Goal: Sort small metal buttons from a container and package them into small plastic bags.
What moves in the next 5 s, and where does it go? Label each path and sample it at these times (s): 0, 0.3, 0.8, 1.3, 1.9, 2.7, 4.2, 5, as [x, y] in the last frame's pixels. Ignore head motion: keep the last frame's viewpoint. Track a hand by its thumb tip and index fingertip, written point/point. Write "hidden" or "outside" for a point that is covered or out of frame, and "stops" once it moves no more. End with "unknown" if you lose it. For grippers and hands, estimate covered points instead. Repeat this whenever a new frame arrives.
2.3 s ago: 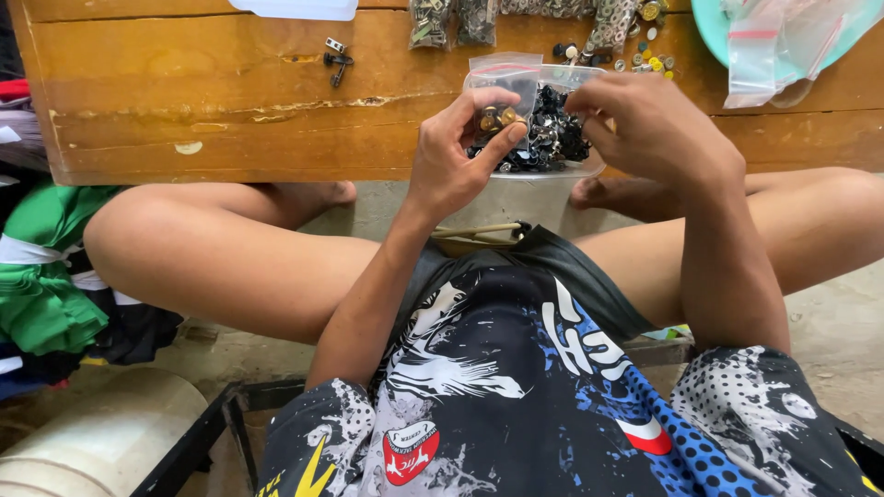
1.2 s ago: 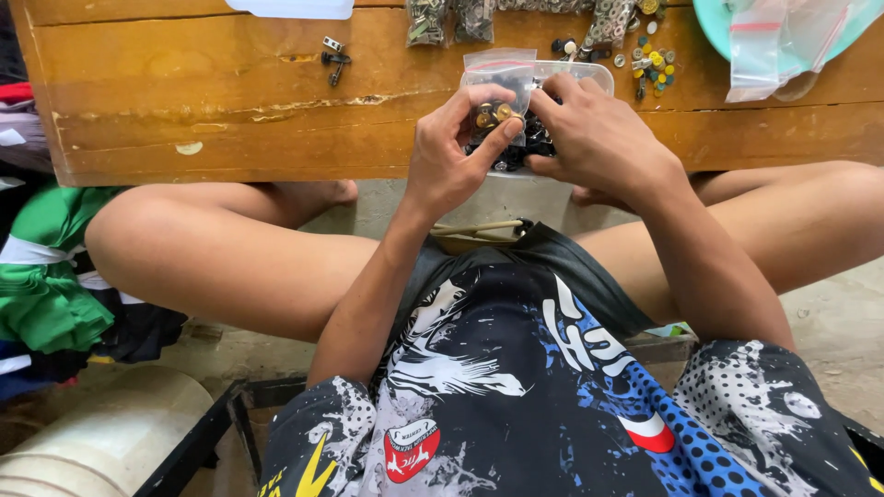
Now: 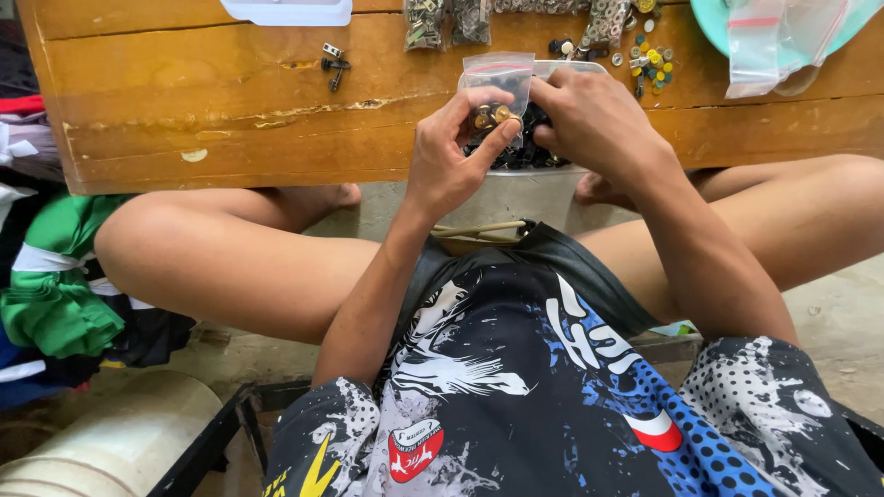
small zip bag of brass buttons: [495, 97] [497, 98] [497, 97] [496, 98] [455, 84] [453, 84] [444, 96] [463, 64]
left hand: [517, 123]/[511, 106] [518, 126]/[514, 107] [518, 124]/[513, 108] [517, 126]/[513, 109] [483, 107]/[477, 90] [480, 106]/[474, 90] [468, 102]/[476, 94] [491, 100]/[494, 72]
right hand: [544, 128]/[541, 99] [552, 108]/[541, 91] [572, 109]/[546, 93] [579, 78]/[569, 75] [521, 139]/[496, 116] [536, 143]/[496, 111] [543, 146]/[520, 147] [542, 135]/[541, 146]

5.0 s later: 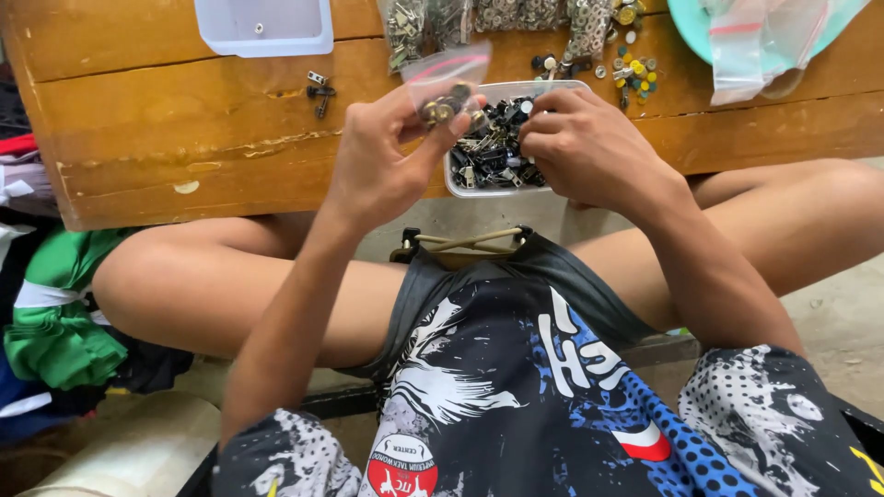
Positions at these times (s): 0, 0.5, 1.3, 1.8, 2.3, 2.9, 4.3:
small zip bag of brass buttons: [447, 87] [433, 93] [437, 110] stops
left hand: [476, 121]/[479, 92] [450, 98]/[461, 95] [452, 110]/[461, 104] [455, 115]/[464, 108] [454, 114]/[461, 115] stops
right hand: [534, 147]/[532, 157] [528, 164]/[511, 156] [538, 159]/[538, 163] [505, 172]/[487, 171] [516, 147]/[543, 168] [501, 168]/[499, 166] [513, 175]/[500, 176]

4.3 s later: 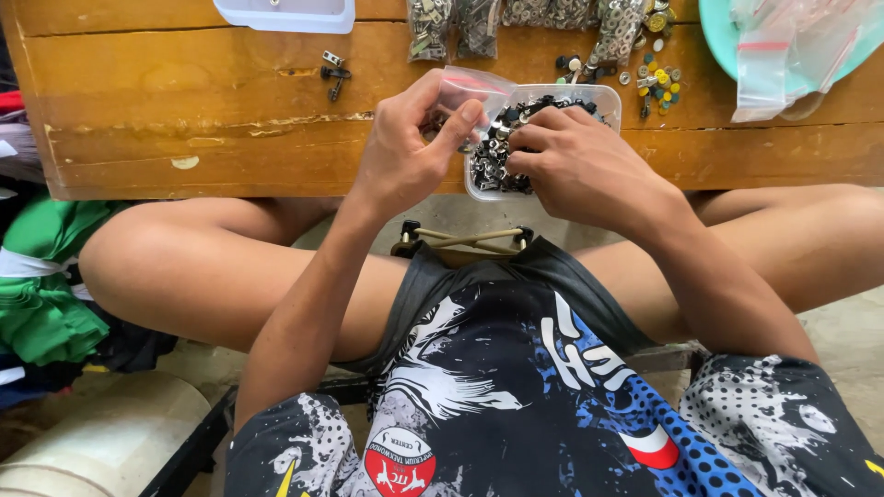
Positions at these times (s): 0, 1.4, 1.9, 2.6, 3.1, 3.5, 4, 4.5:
small zip bag of brass buttons: [470, 104] [470, 103] [473, 104] [476, 108] [476, 111] [484, 123] [507, 131] [510, 142]
brass metal button: hidden hidden hidden hidden hidden hidden [545, 116] [524, 118]
left hand: [480, 106]/[483, 106] [481, 106]/[480, 111] [481, 106]/[482, 111] [488, 108]/[489, 111] [489, 113]/[490, 116] [513, 133]/[504, 108] [513, 131]/[512, 115] [520, 141]/[526, 122]
right hand: [529, 173]/[515, 173] [514, 143]/[507, 133] [515, 133]/[501, 137] [510, 134]/[527, 142] [507, 145]/[510, 139] [547, 145]/[534, 132] [555, 131]/[551, 94] [542, 136]/[528, 114]

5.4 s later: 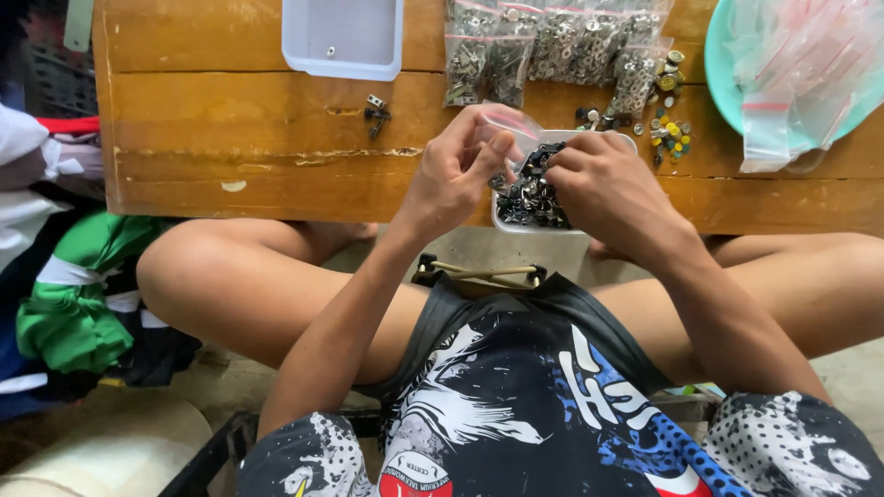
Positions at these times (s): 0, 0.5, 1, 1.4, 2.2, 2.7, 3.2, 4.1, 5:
small zip bag of brass buttons: [503, 141] [505, 149] [506, 141] [527, 171] [528, 182] [537, 189] [550, 186] [549, 183] [518, 149]
brass metal button: hidden hidden [533, 172] [563, 146] [553, 160] hidden hidden hidden hidden
left hand: [512, 135]/[520, 116] [515, 142]/[525, 120] [502, 148]/[520, 118] [530, 195]/[544, 154] [519, 203]/[551, 154] [526, 224]/[558, 154] [544, 231]/[563, 159] [547, 233]/[561, 151] [531, 174]/[527, 167]
right hand: [552, 183]/[559, 185] [524, 172]/[539, 174] [534, 174]/[533, 170] [569, 144]/[574, 143] [558, 160]/[563, 158] [557, 158]/[567, 157] [573, 139]/[582, 137] [573, 132]/[580, 136] [548, 213]/[538, 181]

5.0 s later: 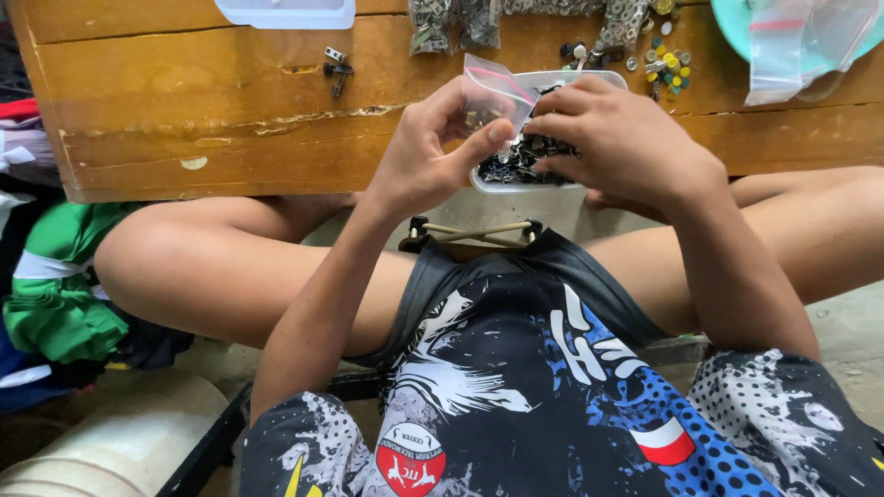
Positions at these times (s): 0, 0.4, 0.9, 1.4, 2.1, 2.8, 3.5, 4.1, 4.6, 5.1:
left hand: [510, 129]/[507, 120] [502, 113]/[511, 108] [503, 121]/[508, 120] [502, 121]/[508, 117] [500, 118]/[507, 113] [500, 117]/[504, 114] [494, 110]/[501, 111] stops
right hand: [538, 168]/[526, 132] [529, 144]/[505, 115] [573, 165]/[543, 137] [562, 153]/[508, 97] [552, 170]/[514, 116] [550, 147]/[513, 115] [544, 143]/[510, 112] [545, 149]/[517, 102] [556, 133]/[528, 94] [569, 123]/[523, 105]

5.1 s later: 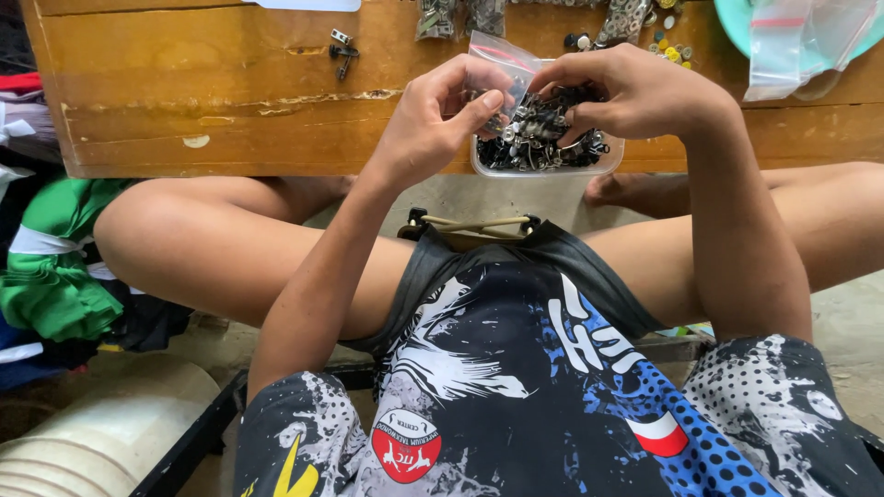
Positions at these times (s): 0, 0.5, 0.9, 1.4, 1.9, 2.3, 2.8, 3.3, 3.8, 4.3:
right hand: [576, 114]/[531, 94] [563, 97]/[539, 91] [580, 101]/[570, 87] [545, 166]/[550, 93] [539, 148]/[543, 100] [553, 139]/[544, 97] [549, 150]/[543, 94] [540, 151]/[535, 93] [536, 160]/[532, 101] [535, 148]/[526, 90]

